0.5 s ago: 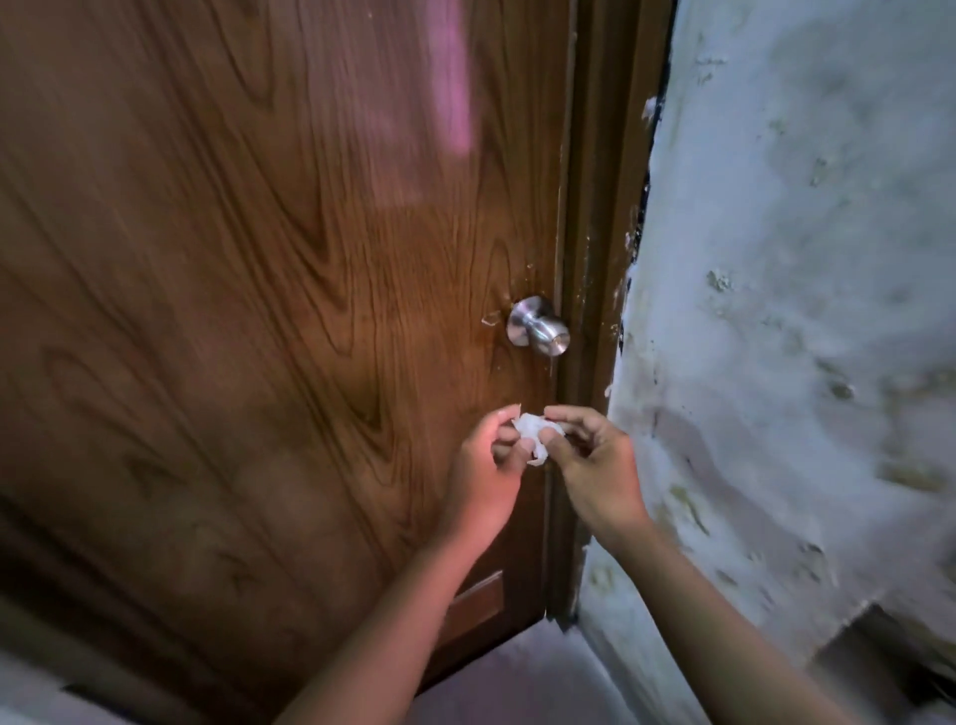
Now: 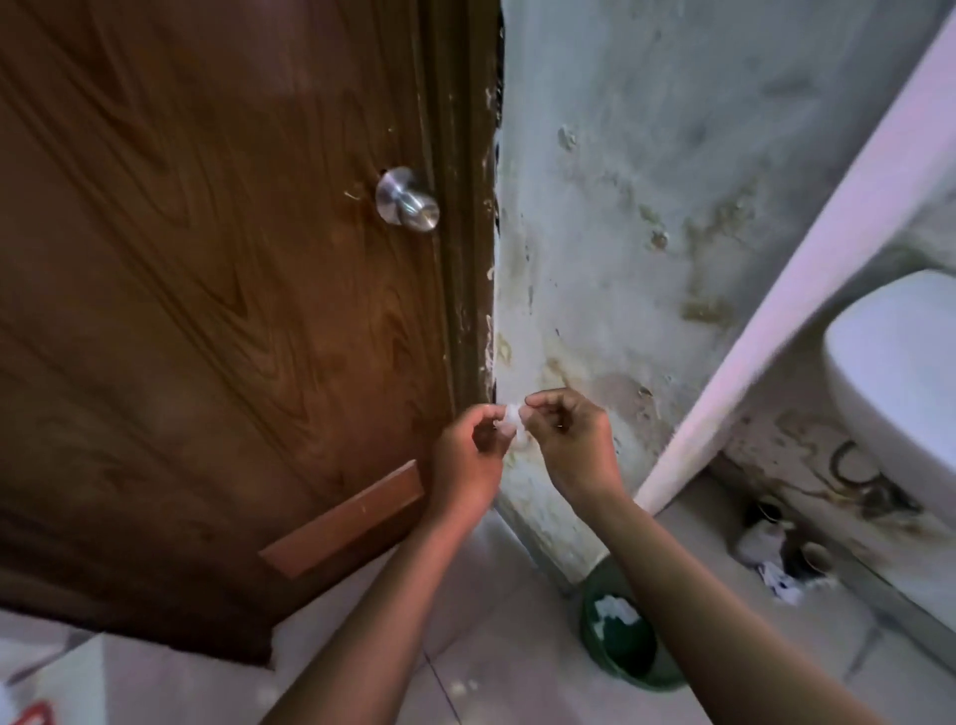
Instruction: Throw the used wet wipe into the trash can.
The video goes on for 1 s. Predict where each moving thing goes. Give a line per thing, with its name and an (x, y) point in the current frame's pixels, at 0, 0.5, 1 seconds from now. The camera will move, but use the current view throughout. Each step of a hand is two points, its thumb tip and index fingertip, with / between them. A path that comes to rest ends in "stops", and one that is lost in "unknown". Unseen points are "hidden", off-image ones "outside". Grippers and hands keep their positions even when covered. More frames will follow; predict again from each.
crumpled white wet wipe: (512, 417) (669, 540) (668, 612)
left hand: (510, 421)/(507, 411) (659, 530)/(656, 521) (655, 610)/(660, 606)
right hand: (524, 407)/(523, 404) (674, 533)/(678, 533) (681, 605)/(669, 601)

